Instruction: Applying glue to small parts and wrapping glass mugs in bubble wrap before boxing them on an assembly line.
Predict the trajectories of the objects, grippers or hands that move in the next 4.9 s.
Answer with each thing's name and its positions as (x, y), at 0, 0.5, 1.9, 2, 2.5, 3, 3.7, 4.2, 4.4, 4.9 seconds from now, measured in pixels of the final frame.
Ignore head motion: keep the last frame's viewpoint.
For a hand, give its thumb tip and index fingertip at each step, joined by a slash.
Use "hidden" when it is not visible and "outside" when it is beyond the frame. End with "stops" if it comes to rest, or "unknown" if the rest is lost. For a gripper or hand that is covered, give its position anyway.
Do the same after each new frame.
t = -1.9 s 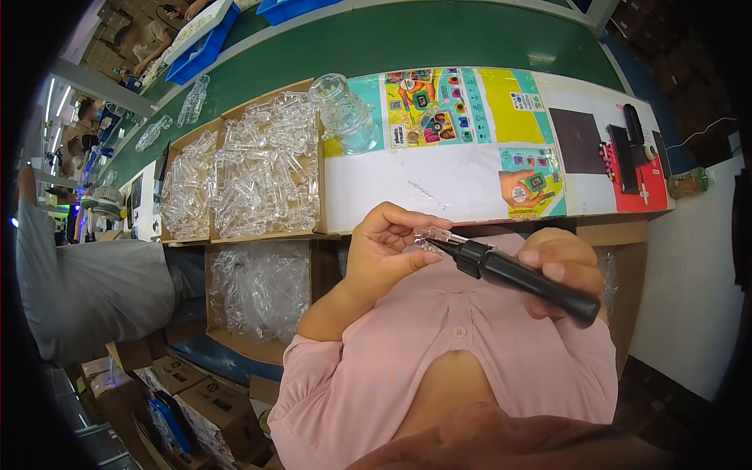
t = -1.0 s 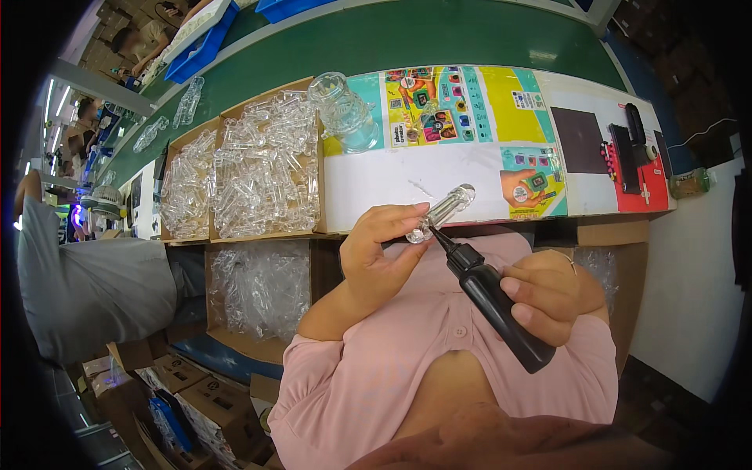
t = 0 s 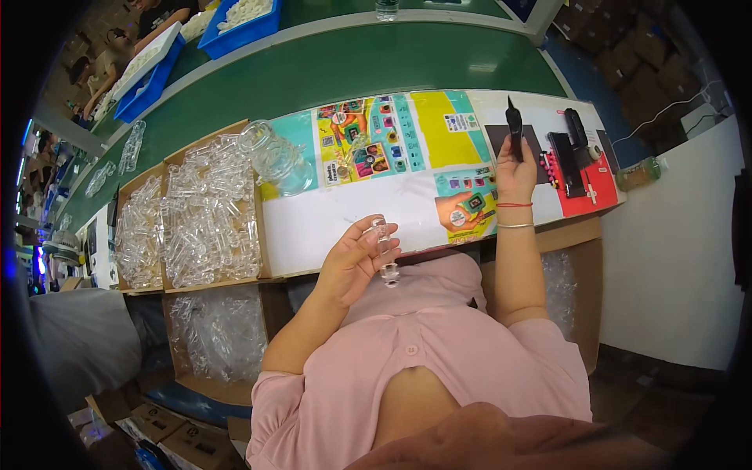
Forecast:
small clear plastic handle: (385, 251) (375, 241) (400, 213) (408, 211) (415, 219) (412, 243) (424, 276) (394, 263) (383, 258) (361, 247)
clear ribbed mug body: (277, 159) (277, 159) (277, 159) (277, 159) (328, 205) (342, 226) (365, 248) (434, 384) (384, 237) (307, 240)
left hand: (372, 233)/(380, 219) (364, 223)/(376, 215) (352, 207)/(334, 195) (320, 194)/(285, 187) (361, 249)/(310, 193) (381, 285)/(338, 214) (373, 293)/(357, 224) (405, 362)/(439, 336) (411, 310)/(383, 232) (305, 271)/(293, 215)
right hand: (525, 140)/(521, 135) (536, 137)/(527, 130) (410, 213)/(406, 179) (421, 202)/(415, 172) (425, 215)/(419, 178) (419, 249)/(414, 207) (436, 276)/(425, 216) (485, 344)/(410, 332) (429, 190)/(387, 182) (362, 274)/(335, 232)

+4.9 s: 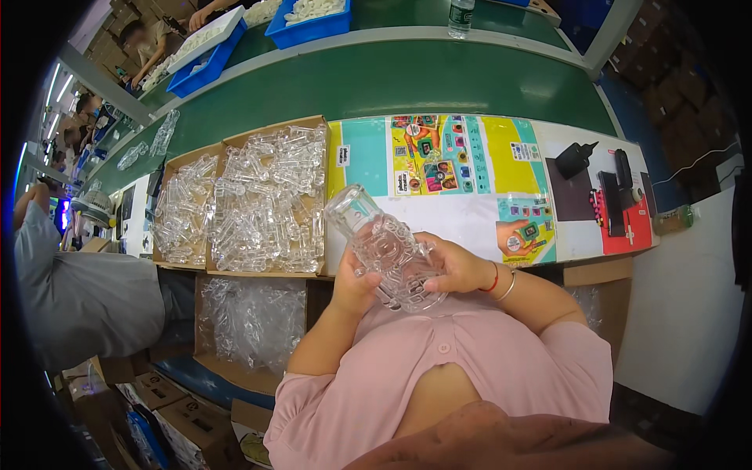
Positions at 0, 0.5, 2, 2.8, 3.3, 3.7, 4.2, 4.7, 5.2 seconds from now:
small clear plastic handle: (428, 261) (436, 172) (465, 269) (478, 262) (487, 257) (477, 226) (405, 93) hidden hidden
clear ribbed mug body: (388, 249) (376, 242) (411, 263) (472, 373) (433, 245) (462, 283) (391, 69) (352, 74) (343, 78)
left hand: (377, 278)/(363, 221) (385, 267)/(357, 223) (421, 303)/(400, 236) (455, 377)/(478, 340) (443, 281)/(423, 223) (446, 288)/(461, 279) (396, 81)/(375, 58) (342, 92)/(337, 64) (427, 194)/(454, 163)
right hand: (428, 287)/(402, 243) (448, 178)/(440, 164) (468, 283)/(455, 254) (519, 355)/(459, 335) (511, 227)/(486, 206) (492, 251)/(498, 239) (576, 275)/(579, 269) (549, 377)/(556, 376) (512, 395)/(528, 390)

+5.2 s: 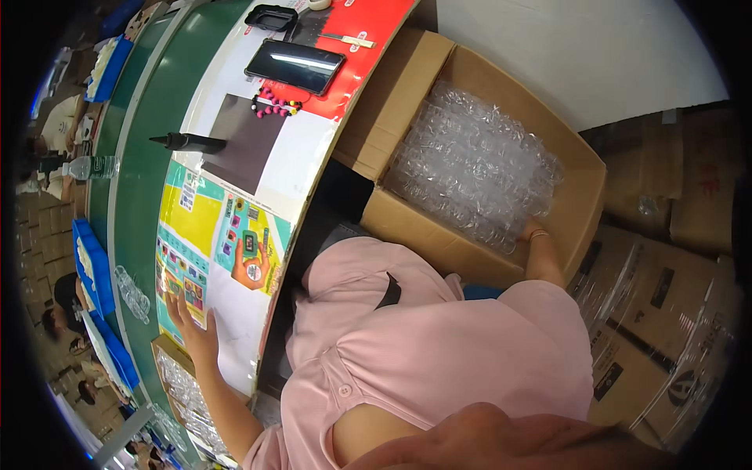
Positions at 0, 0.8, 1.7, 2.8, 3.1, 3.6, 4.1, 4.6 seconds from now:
clear ribbed mug body: hidden (443, 264) (227, 290) hidden hidden (57, 340) (128, 298) (144, 307)
clear ribbed mug body: hidden (430, 229) (253, 298) (114, 450) hidden (106, 441) hidden (116, 451)
clear ribbed mug body: hidden (421, 198) (328, 255) (141, 436) (141, 451) (132, 436) (132, 436) (134, 409)
clear ribbed mug body: hidden (414, 169) (419, 188) (185, 361) stops
clear plastic bag: hidden (430, 232) (266, 280) (111, 407) (110, 421) (103, 400) hidden (110, 425)
clear plastic bag: hidden hidden (214, 299) hidden hidden (53, 293) (121, 273) (93, 305)
clear plastic bag: hidden hidden (328, 255) (141, 436) (141, 451) (132, 436) stops
left hand: (205, 312)/(179, 290) (429, 277)/(466, 262) (250, 317)/(181, 276) unknown
right hand: (515, 240)/(526, 216) (473, 202)/(455, 205) (457, 158)/(449, 155) (87, 356)/(74, 349) unknown

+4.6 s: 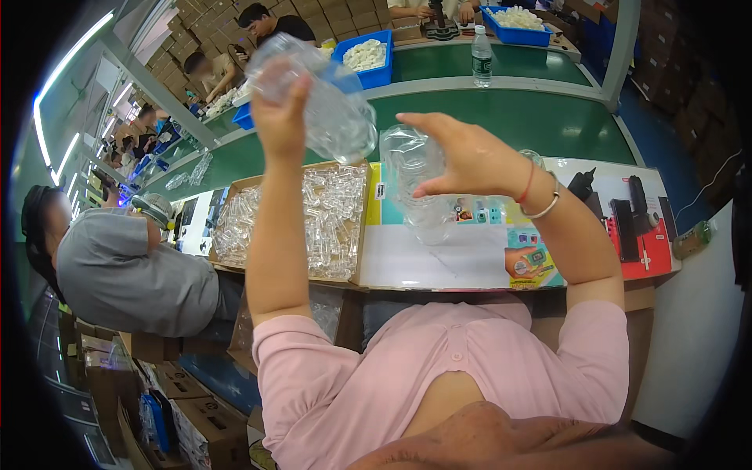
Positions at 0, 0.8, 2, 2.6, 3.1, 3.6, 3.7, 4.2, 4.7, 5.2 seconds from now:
black glue bottle: (582, 187) (582, 187) (582, 187) (582, 187) (582, 187) (582, 187) (582, 187) (584, 189) (611, 206) (603, 223)
clear ribbed mug body: (317, 103) (382, 190) stops
clear ribbed mug body: (414, 164) (420, 175) (468, 161) (469, 169) (470, 176) stops
clear plastic bag: (311, 98) (316, 177) (386, 182) (398, 212) (211, 256) hidden hidden hidden hidden hidden
clear plastic bag: (529, 138) (554, 89) hidden hidden hidden hidden hidden hidden hidden hidden
clear plastic bag: (411, 159) hidden (476, 181) (450, 169) hidden hidden hidden hidden hidden hidden
small clear plastic handle: hidden hidden hidden hidden hidden hidden hidden hidden (239, 242) (250, 227)
left hand: (307, 78)/(285, 63) (291, 142)/(275, 128) (380, 162)/(371, 154) (387, 148)/(377, 113) (197, 271)/(185, 277) (343, 354)/(340, 354) (343, 356)/(341, 355) (319, 335)/(321, 333) (241, 241)/(238, 246) (254, 232)/(245, 227)
right hand: (425, 179)/(411, 115) (582, 17)/outside (457, 146)/(457, 115) (398, 81)/(387, 61) (616, 137)/(597, 126) (591, 213)/(606, 206) (588, 205)/(606, 199) (581, 192)/(588, 188) (600, 206)/(603, 200) (603, 222)/(602, 212)

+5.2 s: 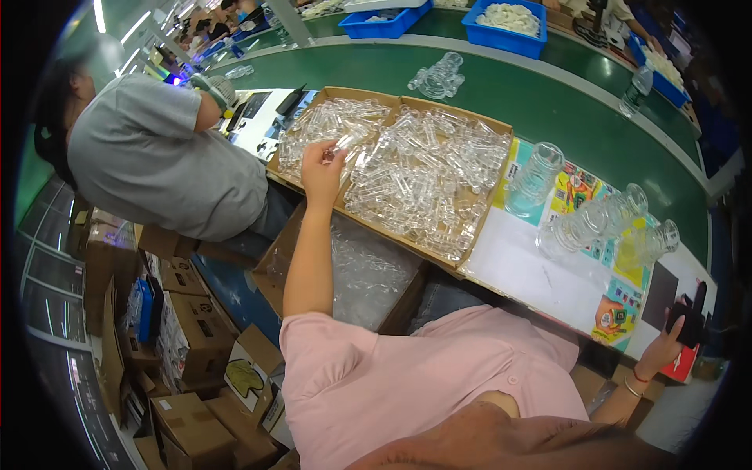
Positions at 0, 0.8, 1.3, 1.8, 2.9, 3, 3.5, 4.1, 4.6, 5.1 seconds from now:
black glue bottle: (687, 323) (654, 351) (681, 344) (697, 345) (668, 354) (668, 353) (663, 352) (632, 371) (615, 383) (614, 384)
small clear plastic handle: (342, 145) (521, 255) (540, 277) (578, 300) (578, 295) (578, 294) (572, 293) (561, 305) (553, 316) (550, 311)
left hand: (344, 152)/(335, 143) (518, 262)/(525, 236) (518, 281)/(523, 264) (556, 313)/(567, 289) (555, 318)/(561, 291) (555, 318)/(561, 291) (547, 312)/(560, 292) (550, 316)/(563, 290) (550, 331)/(554, 294) (547, 326)/(548, 290)
right hand: (681, 317)/(682, 306) (612, 348)/(637, 328) (648, 347)/(670, 311) (687, 310)/(676, 283) (626, 354)/(642, 326) (626, 354)/(642, 324) (620, 355)/(641, 328) (588, 391)/(624, 369) (577, 404)/(613, 392) (574, 404)/(612, 391)

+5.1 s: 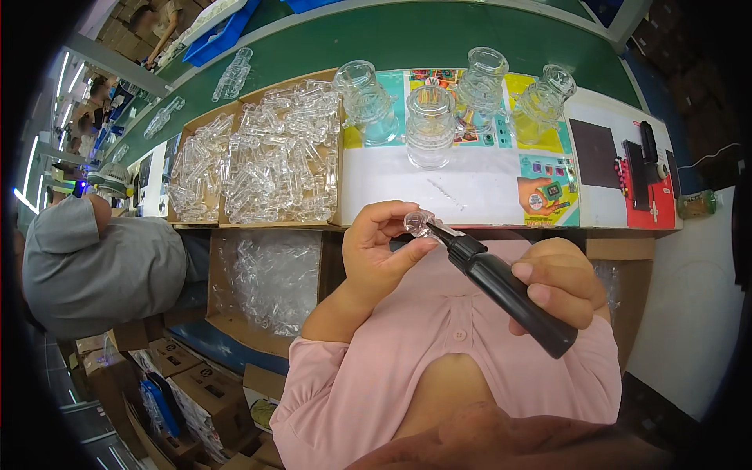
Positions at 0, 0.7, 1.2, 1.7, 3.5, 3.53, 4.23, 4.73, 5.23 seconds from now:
black glue bottle: (511, 294) (535, 160) (548, 169) (549, 169) (544, 244) (544, 243) (542, 256) (524, 295) (537, 278)
small clear plastic handle: (428, 227) (388, 175) (387, 165) stops
small clear plastic handle: hidden hidden hidden (292, 162) (459, 191) (459, 192) (455, 195) (452, 210) (437, 230)
left hand: (433, 244)/(411, 206) (393, 173)/(377, 150) (359, 172)/(345, 165) (296, 173)/(284, 163) (446, 234)/(420, 213) (446, 234)/(420, 214) (430, 230)/(426, 215) (435, 232)/(424, 209) (442, 252)/(423, 213)
right hand: (501, 324)/(535, 296) (557, 147)/(542, 142) (568, 155)/(550, 153) (567, 156)/(550, 152) (558, 289)/(566, 214) (559, 286)/(566, 212) (538, 277)/(561, 228) (515, 325)/(548, 294) (528, 309)/(565, 269)

